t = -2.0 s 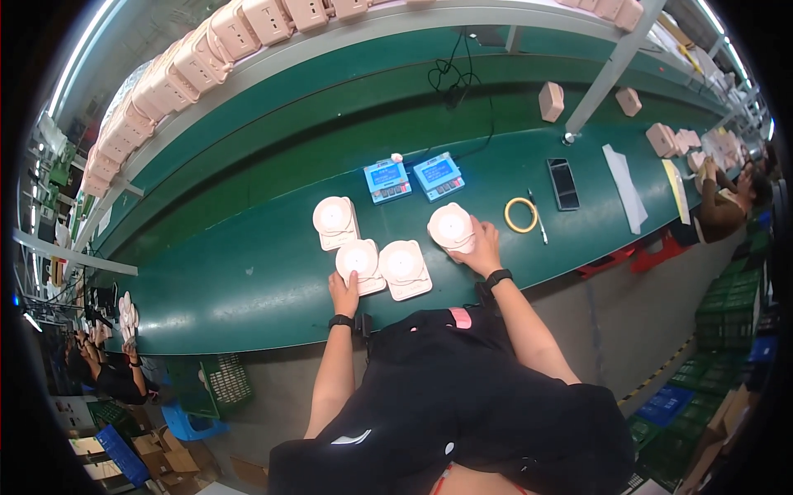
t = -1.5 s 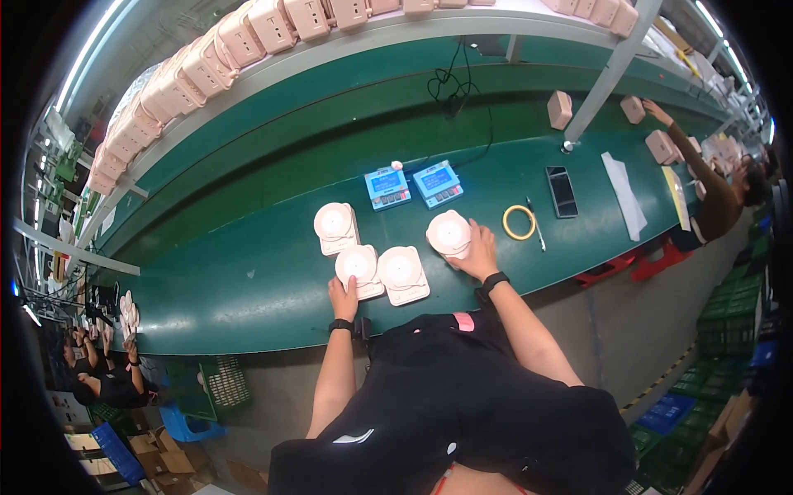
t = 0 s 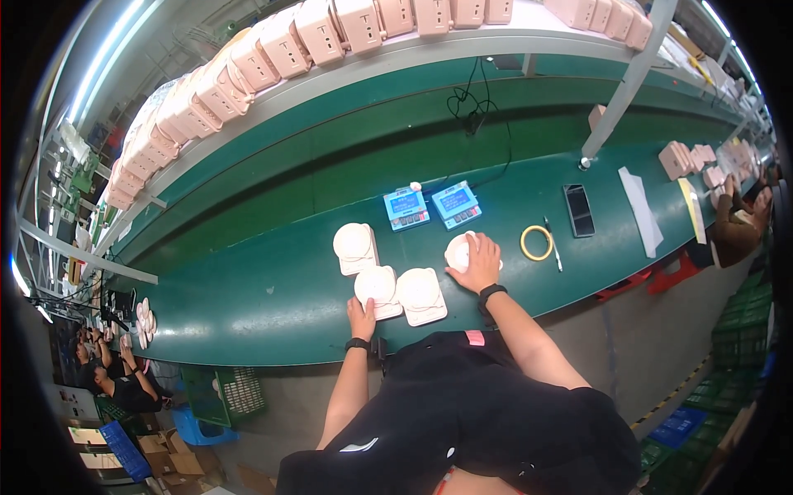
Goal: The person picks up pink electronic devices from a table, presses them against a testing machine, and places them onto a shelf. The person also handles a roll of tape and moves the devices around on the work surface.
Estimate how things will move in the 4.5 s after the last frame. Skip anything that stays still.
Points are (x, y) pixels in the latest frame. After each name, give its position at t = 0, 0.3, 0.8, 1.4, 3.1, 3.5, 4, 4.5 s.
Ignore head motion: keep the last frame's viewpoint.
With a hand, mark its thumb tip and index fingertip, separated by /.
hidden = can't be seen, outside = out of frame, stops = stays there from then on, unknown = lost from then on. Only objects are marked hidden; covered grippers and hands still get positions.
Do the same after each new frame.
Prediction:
right hand: (452, 269)/(470, 235) (452, 270)/(469, 236) (451, 269)/(468, 237) (452, 270)/(469, 237) (451, 269)/(470, 237) (451, 268)/(470, 236) (477, 261)/(492, 239) (492, 264)/(492, 252)

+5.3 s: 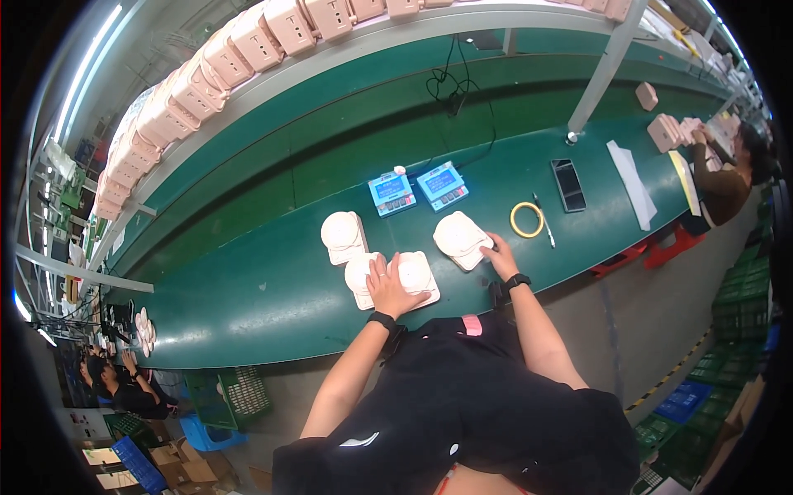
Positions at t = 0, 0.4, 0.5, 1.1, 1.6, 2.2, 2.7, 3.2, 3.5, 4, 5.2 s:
right hand: (480, 248)/(482, 234) (480, 249)/(482, 234) (480, 250)/(482, 234) (479, 249)/(482, 232) (478, 250)/(482, 232) (477, 250)/(483, 232) (477, 250)/(483, 232) (469, 260)/(481, 232) stops

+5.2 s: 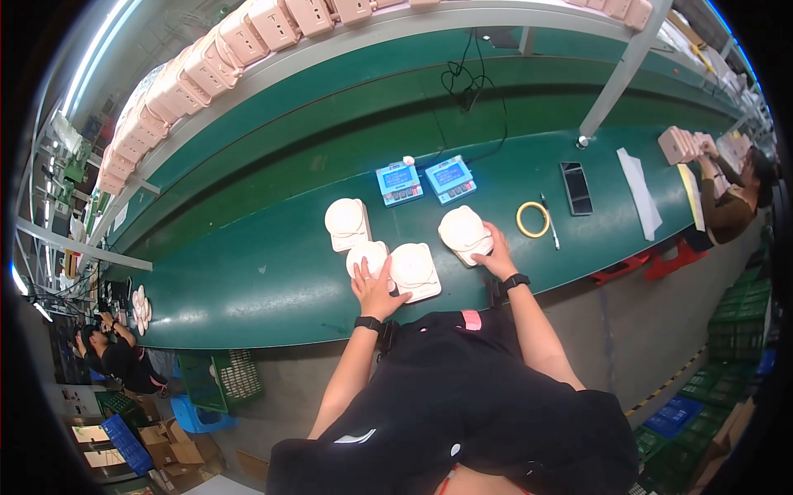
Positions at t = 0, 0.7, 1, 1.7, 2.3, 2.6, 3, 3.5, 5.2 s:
pink device with round top: (415, 270) (415, 270) (415, 270) (415, 270) (418, 271) (430, 259) (447, 245) (448, 238) hidden
right hand: (473, 257)/(484, 224) (473, 258)/(484, 224) (473, 258)/(485, 223) (466, 261)/(484, 219) (468, 253)/(475, 231) (477, 250)/(482, 233) (460, 263)/(475, 230) (450, 262)/(466, 215) unknown

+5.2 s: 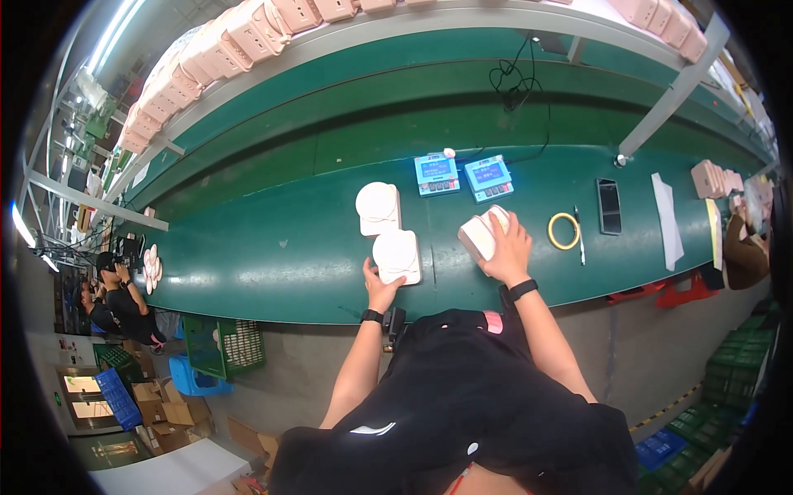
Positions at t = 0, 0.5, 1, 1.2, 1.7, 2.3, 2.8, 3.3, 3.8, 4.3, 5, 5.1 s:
pink device with round top: hidden (496, 226) (497, 225) (497, 225) (497, 226) (497, 229) (494, 230) (494, 228) (500, 230) (522, 228) (606, 124) (596, 109)
pink device with round top: hidden (476, 236) (475, 236) (476, 237) (477, 237) (479, 243) (476, 246) (478, 245) (478, 246) (494, 241) (586, 126) (576, 110)
pink device with round top: (396, 256) (396, 256) (396, 256) (396, 256) (396, 256) (396, 256) (396, 256) (396, 256) (396, 256) (418, 252) (438, 238) (438, 238)
left hand: (404, 277)/(367, 257) (399, 276)/(367, 256) (388, 276)/(373, 262) (386, 277)/(373, 259) (388, 277)/(371, 255) (394, 275)/(374, 249) (395, 273)/(377, 248) (395, 273)/(380, 248) (393, 274)/(380, 251) (416, 267)/(401, 241) (444, 256)/(430, 226) (442, 258)/(429, 228)

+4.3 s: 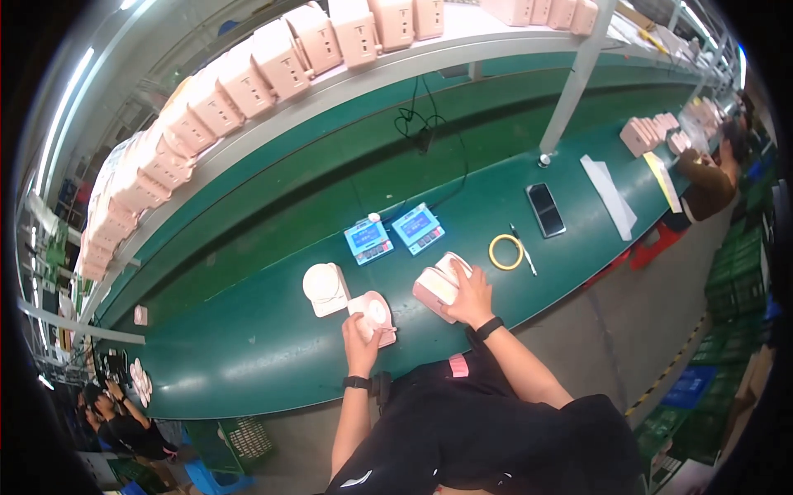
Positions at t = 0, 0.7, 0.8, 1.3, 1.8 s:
pink device with round top: (455, 272) (515, 136) (502, 124) (491, 117) (497, 121)
pink device with round top: (435, 291) (495, 144) (483, 132) (473, 126) (478, 124)
pink device with round top: (373, 318) (386, 300) (387, 300) (392, 298) (436, 274)
left hand: (375, 332)/(355, 313) (397, 315)/(376, 291) (397, 317)/(376, 294) (403, 312)/(381, 287) (399, 292)/(372, 270)
right hand: (446, 305)/(457, 260) (505, 158)/(522, 128) (490, 143)/(506, 115) (483, 156)/(495, 125) (429, 295)/(444, 258)

